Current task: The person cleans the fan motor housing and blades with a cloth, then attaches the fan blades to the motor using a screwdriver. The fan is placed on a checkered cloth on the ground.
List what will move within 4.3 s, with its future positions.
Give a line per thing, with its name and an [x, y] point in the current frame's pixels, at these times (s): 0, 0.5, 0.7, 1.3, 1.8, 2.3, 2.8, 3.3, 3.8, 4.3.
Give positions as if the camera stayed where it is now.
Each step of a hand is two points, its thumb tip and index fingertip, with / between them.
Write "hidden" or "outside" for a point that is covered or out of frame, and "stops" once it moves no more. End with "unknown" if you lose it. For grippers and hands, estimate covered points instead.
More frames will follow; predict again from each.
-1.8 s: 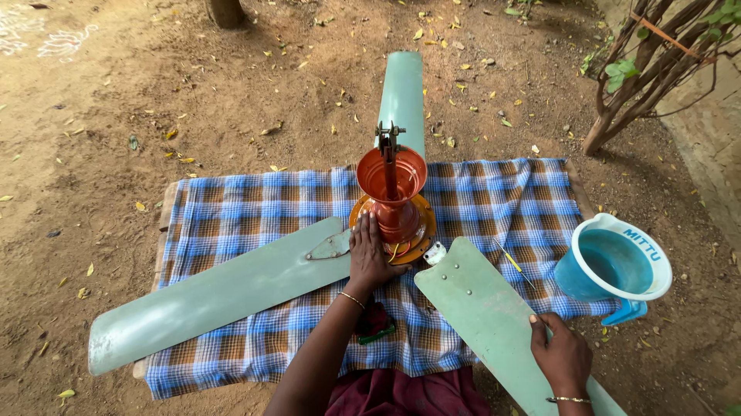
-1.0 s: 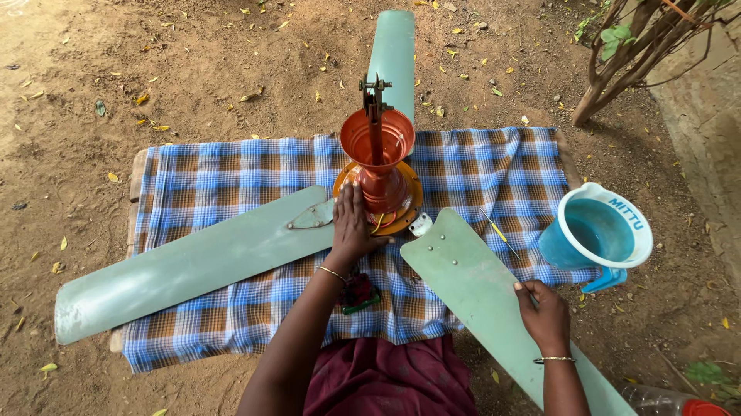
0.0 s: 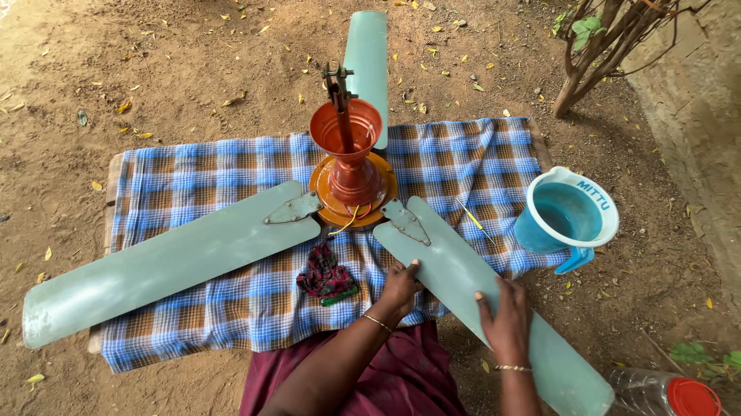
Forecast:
pale green fan blade: [492, 306] [507, 297] [516, 286] [527, 307] [514, 295] [511, 286] stops
left hand: [416, 261]/[419, 261] [410, 228]/[421, 230] [404, 213]/[418, 214] [416, 247]/[430, 249] [423, 251]/[433, 251] stops
right hand: [478, 296]/[496, 278] [414, 318]/[413, 313] [404, 287]/[405, 282] [405, 312]/[404, 306] [433, 306]/[427, 304] [407, 201]/[412, 200] [400, 200]/[403, 196] [399, 199]/[398, 194] stops

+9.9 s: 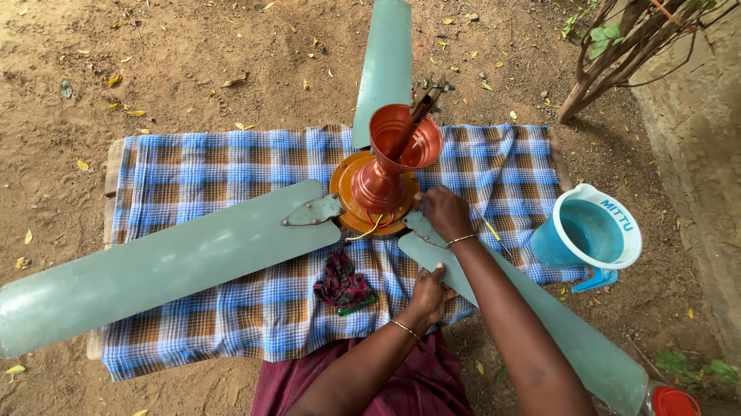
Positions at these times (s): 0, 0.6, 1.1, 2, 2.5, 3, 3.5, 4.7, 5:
right hand: [418, 200]/[423, 202] [417, 207]/[415, 201] [414, 209]/[417, 205] [430, 209]/[433, 204] [411, 219]/[408, 215] stops

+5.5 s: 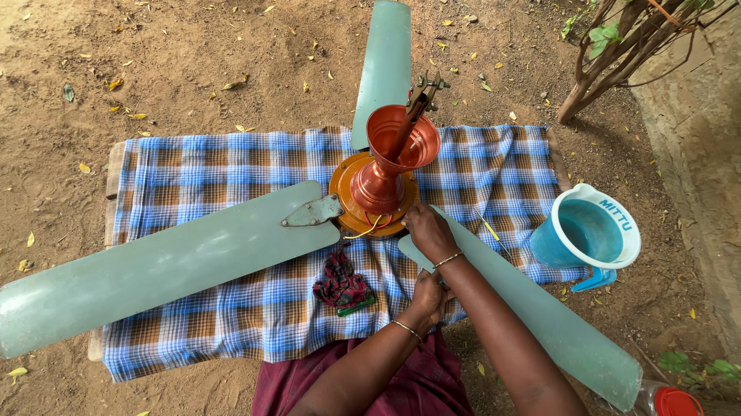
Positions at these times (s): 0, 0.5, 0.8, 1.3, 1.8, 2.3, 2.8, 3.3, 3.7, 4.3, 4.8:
pale green fan blade: [522, 306] [521, 306] [521, 307] [520, 306] [521, 306] [518, 307] [513, 305] [509, 303] [503, 303] stops
left hand: [442, 265]/[449, 266] [442, 265]/[449, 261] [441, 266]/[448, 267] [439, 267]/[448, 268] [439, 266]/[447, 270] [439, 265]/[448, 265] [439, 267]/[444, 265] [439, 266]/[445, 267] [434, 267]/[438, 265] [429, 275]/[425, 273] [421, 277]/[413, 269]
right hand: [405, 221]/[410, 219] [401, 222]/[408, 216] [405, 223]/[406, 220] [404, 228]/[404, 219] [396, 223]/[407, 212] [404, 223]/[408, 217] [401, 225]/[409, 222] [404, 225]/[408, 218] [429, 223]/[431, 237] [439, 262]/[444, 268] [489, 230]/[491, 226]

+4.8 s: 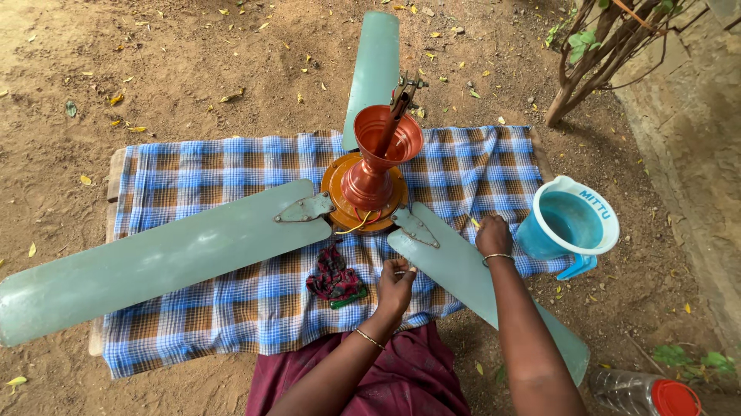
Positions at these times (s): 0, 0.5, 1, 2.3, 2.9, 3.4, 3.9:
yellow-handled screwdriver: [475, 223] [416, 231] [420, 236] [437, 225] [423, 196] [422, 194] [417, 190]
left hand: [413, 270]/[405, 264] [403, 267]/[395, 263] [397, 263]/[389, 258] [403, 240]/[402, 237] [414, 262]/[419, 229] [410, 257]/[418, 229] [411, 256]/[418, 229]
right hand: [478, 225]/[481, 221] [439, 222]/[442, 218] [418, 240]/[420, 233] [436, 225]/[433, 223] [423, 196]/[423, 194] [421, 195]/[420, 192] [411, 192]/[417, 194]

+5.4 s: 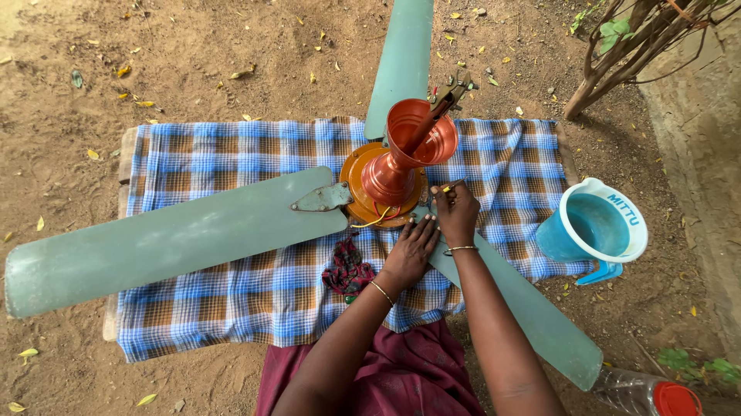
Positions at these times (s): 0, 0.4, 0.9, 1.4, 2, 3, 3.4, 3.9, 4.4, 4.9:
pale green fan blade: [512, 296] [513, 296] [513, 294] [512, 297] [510, 298] [508, 297] [508, 299] [515, 296] [509, 301] [505, 312]
yellow-handled screwdriver: [446, 190] [446, 196] [448, 196] [444, 194] [455, 208] [432, 203] [458, 181] [464, 186] [455, 208] [430, 210]
left hand: [430, 255]/[437, 227] [432, 257]/[438, 227] [430, 255]/[437, 226] [429, 255]/[436, 228] [427, 254]/[435, 226] [424, 255]/[434, 227] [424, 255]/[436, 230] [429, 257]/[437, 227] [422, 273]/[434, 228] [410, 280]/[424, 245]
right hand: [432, 188]/[440, 191] [438, 197]/[436, 191] [439, 197]/[438, 192] [433, 193]/[437, 193] [452, 205]/[451, 206] [420, 204]/[429, 208] [426, 204]/[437, 213] [462, 199]/[466, 188] [437, 211]/[439, 207] [413, 216]/[420, 212]

